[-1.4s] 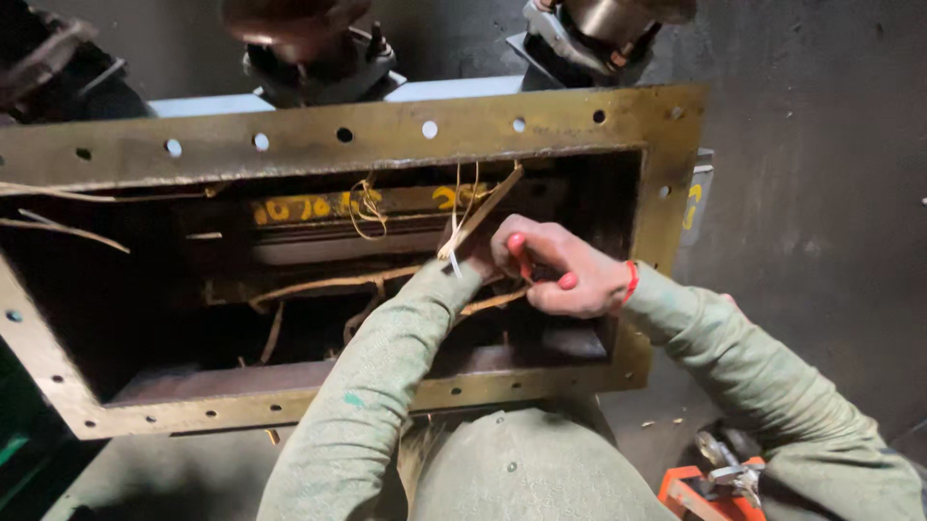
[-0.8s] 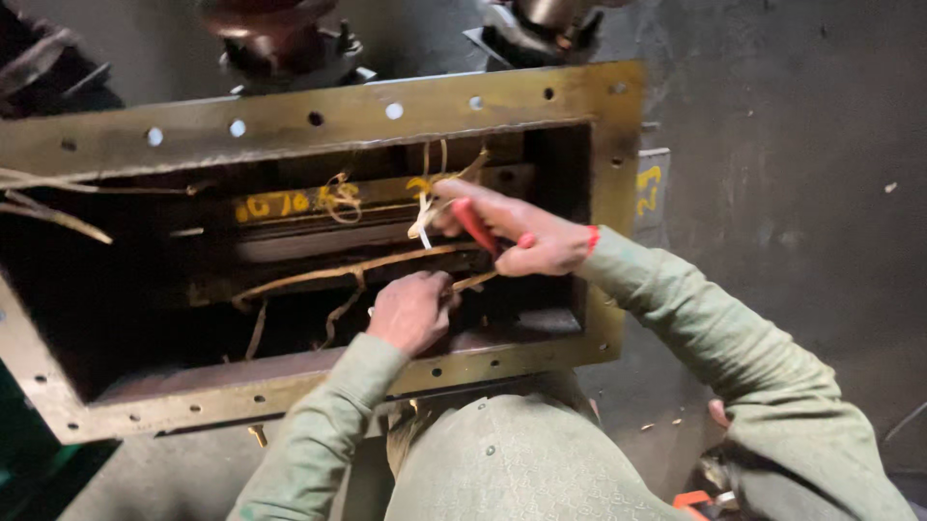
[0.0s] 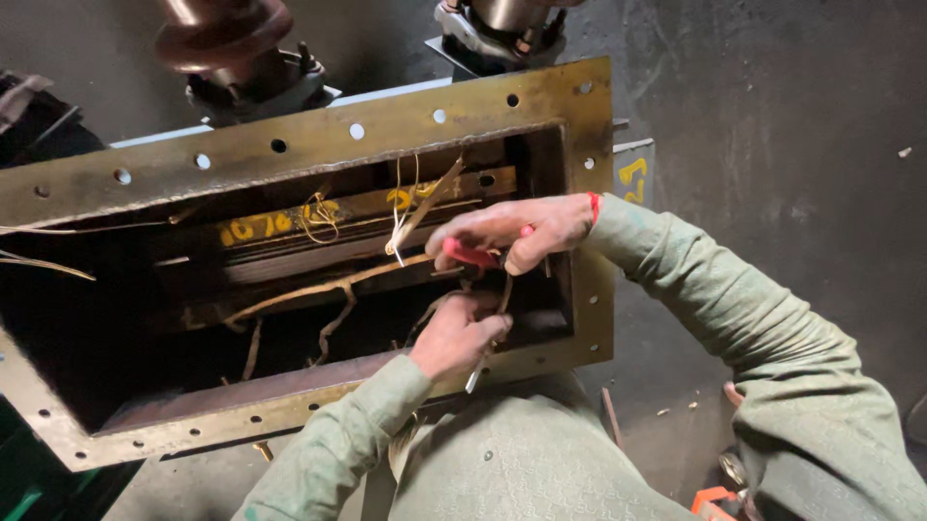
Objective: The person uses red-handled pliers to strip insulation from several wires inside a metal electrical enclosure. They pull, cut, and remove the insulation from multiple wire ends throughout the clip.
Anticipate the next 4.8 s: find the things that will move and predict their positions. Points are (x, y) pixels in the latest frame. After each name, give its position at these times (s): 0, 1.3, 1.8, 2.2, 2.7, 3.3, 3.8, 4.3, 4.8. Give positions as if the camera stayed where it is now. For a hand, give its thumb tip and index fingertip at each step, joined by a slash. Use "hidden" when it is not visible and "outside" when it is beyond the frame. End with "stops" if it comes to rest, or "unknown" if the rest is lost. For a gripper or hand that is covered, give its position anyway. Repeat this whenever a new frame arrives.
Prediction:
red-handled pliers: (475, 258) (496, 245) (406, 225) (464, 242) (412, 230) (472, 241) (472, 268) (475, 267) (507, 297)
thick paper-insulated lead wire: (505, 297) (515, 281) (494, 274) (536, 273) (501, 282) (491, 294) (507, 298) (491, 293) (471, 307)
left hand: (504, 324)/(502, 326) (506, 320)/(511, 316) (447, 310)/(458, 298) (525, 303)/(515, 300) (485, 300)/(475, 292) (460, 314)/(455, 304) (491, 321)/(485, 313) (460, 307)/(463, 293) (413, 314)/(410, 308)
right hand: (517, 276)/(434, 250) (533, 258)/(484, 253) (425, 253)/(420, 235) (487, 266)/(476, 258) (421, 249)/(427, 240) (429, 240)/(419, 232) (448, 286)/(426, 291) (439, 281)/(418, 282) (581, 300)/(505, 183)

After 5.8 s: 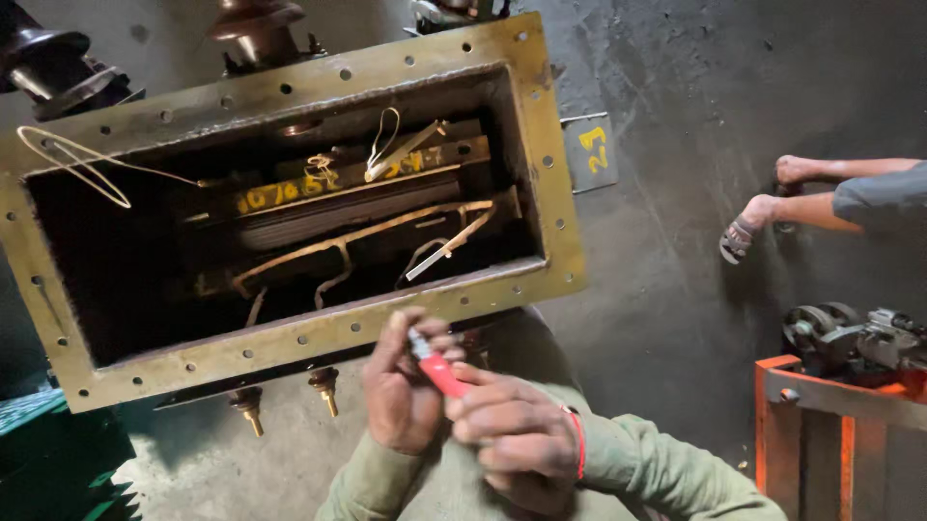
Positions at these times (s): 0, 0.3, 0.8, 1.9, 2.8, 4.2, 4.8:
red-handled pliers: (449, 379) (453, 382) (505, 359) (442, 328) (445, 324) (472, 359) (480, 339)
thick paper-insulated lead wire: (468, 232) (468, 232) (468, 232) (453, 177) (456, 173) (443, 209) (455, 220)
left hand: (391, 319)/(414, 313) (406, 332)/(396, 324) (393, 304)/(363, 283) (424, 286)/(421, 254) (434, 281)/(439, 263) (451, 277)/(449, 271) (442, 273)/(445, 276)
right hand: (501, 466)/(492, 454) (506, 423)/(487, 376) (525, 398)/(523, 387) (452, 392)/(449, 380) (442, 366)/(451, 349) (478, 397)/(505, 363) (484, 393)/(508, 358)

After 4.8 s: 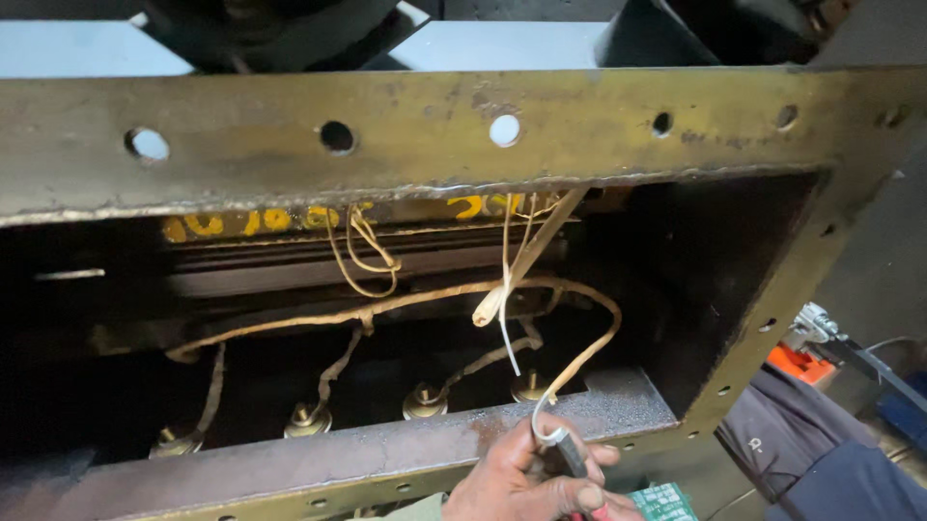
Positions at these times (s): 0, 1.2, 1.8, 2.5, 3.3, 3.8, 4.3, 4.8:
red-handled pliers: (582, 489) (592, 494) (582, 492) (584, 489) (594, 505) (590, 486) (587, 474) (575, 476)
thick paper-insulated lead wire: (589, 355) (594, 348) (590, 357) (588, 353) (591, 358) (600, 354) (623, 366) (615, 360)
left hand: (592, 488)/(579, 464) (586, 465)/(587, 434) (580, 470)/(565, 403) (571, 470)/(572, 405) (594, 477)/(570, 407) (564, 470)/(548, 403) (562, 443)/(557, 389) (594, 470)/(584, 396)
right hand: (548, 490)/(567, 432) (556, 498)/(577, 431) (565, 499)/(585, 427) (567, 498)/(586, 421) (559, 492)/(581, 414) (598, 519)/(579, 422) outside/(541, 480) outside/(555, 440)

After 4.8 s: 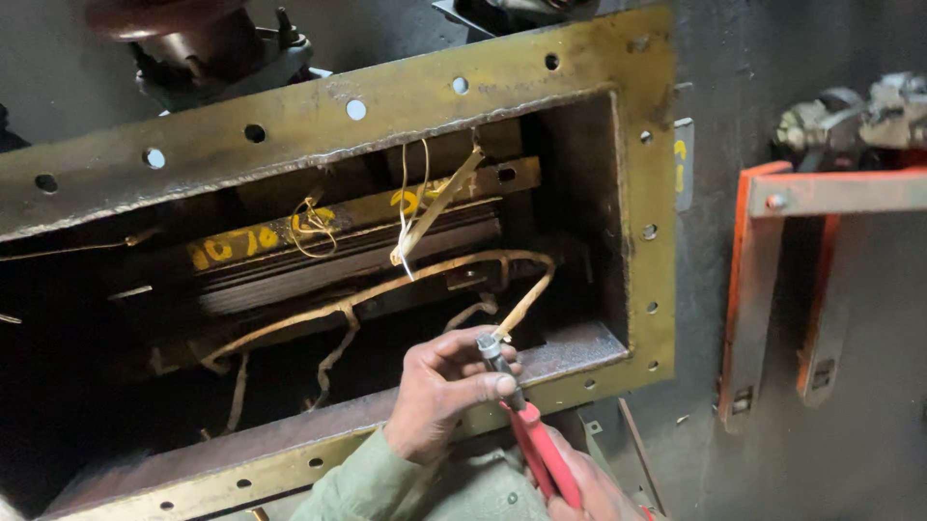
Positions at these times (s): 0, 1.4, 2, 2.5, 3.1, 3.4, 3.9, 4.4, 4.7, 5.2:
red-handled pliers: (530, 427) (504, 448) outside outside (587, 458) (527, 414) (523, 429) (508, 415) (452, 357) (463, 392)
thick paper-insulated lead wire: (526, 302) (535, 338) (502, 315) (502, 315) (496, 321) (512, 318) (528, 317) (508, 317) (528, 267) (543, 273)
left hand: (507, 386)/(503, 335) (502, 411)/(463, 356) outside/(449, 509) (464, 471)/(454, 432) (436, 372)/(436, 344) (438, 373)/(448, 344) (439, 370)/(451, 359) (450, 349)/(465, 327) (566, 357)/(576, 302) (560, 345)/(564, 329)
right hand: (564, 499)/(532, 417) outside outside outside outside/(657, 500) (651, 483)/(621, 425) (611, 454)/(550, 423) (586, 446)/(596, 452) (486, 456)/(516, 454) (497, 452)/(503, 423)

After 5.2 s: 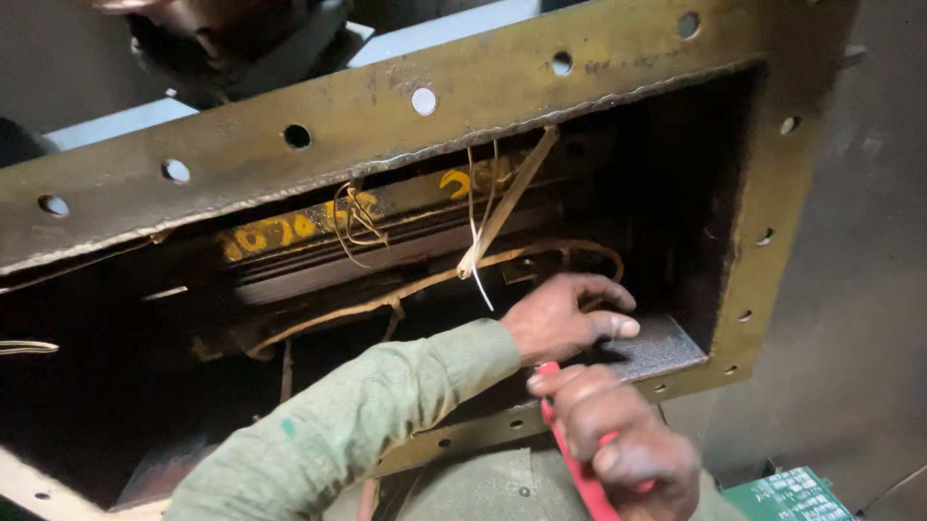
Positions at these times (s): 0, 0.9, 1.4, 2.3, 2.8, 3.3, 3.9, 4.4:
red-handled pliers: (562, 420) (716, 474) (765, 301) (737, 254) (660, 226) (649, 250) (519, 267) (530, 234)
thick paper-insulated lead wire: (613, 262) (595, 274) (589, 271) (600, 274) (594, 283) (593, 302) (480, 244) (558, 311)
left hand: (625, 332)/(624, 310) (602, 302)/(589, 282) (583, 298)/(571, 309) (599, 304)/(584, 314) (593, 302)/(589, 309) (600, 301)/(605, 282) (555, 414)/(538, 343) (548, 414)/(555, 336)
right hand: (604, 484)/(611, 458) outside/(920, 419) (863, 403)/(853, 204) (740, 289)/(708, 224) (656, 259)/(626, 196) (625, 266)/(621, 210) (518, 278)/(497, 245) (516, 252)/(508, 230)

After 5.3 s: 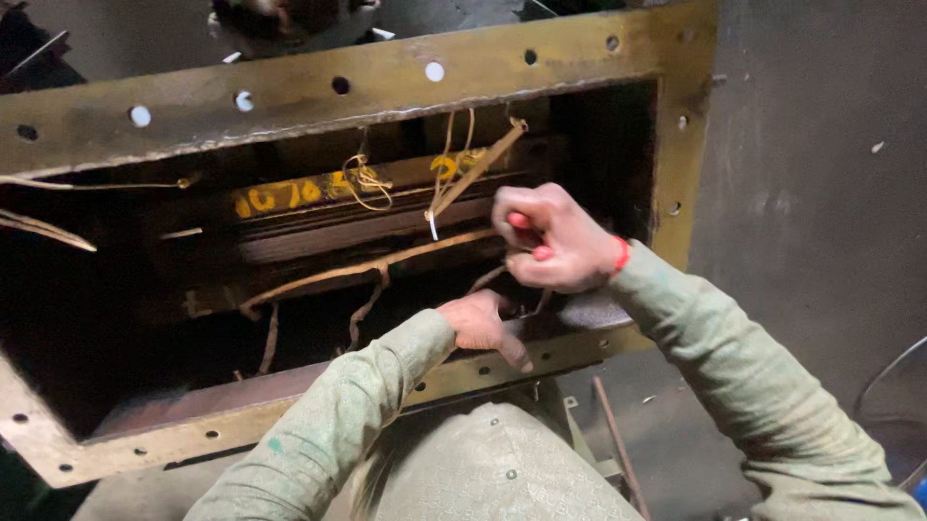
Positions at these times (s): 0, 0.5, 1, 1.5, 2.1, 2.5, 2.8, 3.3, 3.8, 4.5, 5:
red-handled pliers: (530, 237) (460, 231) (696, 215) (633, 421) (598, 517) (692, 332) (640, 170) (601, 138) (589, 127) (573, 181) (573, 181)
thick paper-insulated lead wire: (543, 301) (555, 224) (555, 255) (554, 269) (544, 372) (544, 372) (544, 372) (544, 372) (544, 372) (478, 280) (520, 240)
left hand: (518, 365)/(508, 321) (523, 376)/(534, 354) (531, 364)/(508, 312) (525, 357)/(520, 327) (533, 362)/(525, 315) (510, 415)/(497, 383) (452, 471)/(435, 458) (473, 479)/(463, 467) (478, 422)/(470, 410) (426, 439)/(413, 426) (431, 212)/(425, 209)
right hand: (512, 255)/(519, 233) (477, 264)/(474, 241) (694, 308)/(706, 165) (680, 390)/(606, 352) (577, 519)/(575, 445) (647, 321)/(700, 280) (615, 175)/(665, 121) (584, 153)/(613, 101) (573, 164)/(635, 87) (465, 220)/(461, 201) (515, 205)/(516, 188)

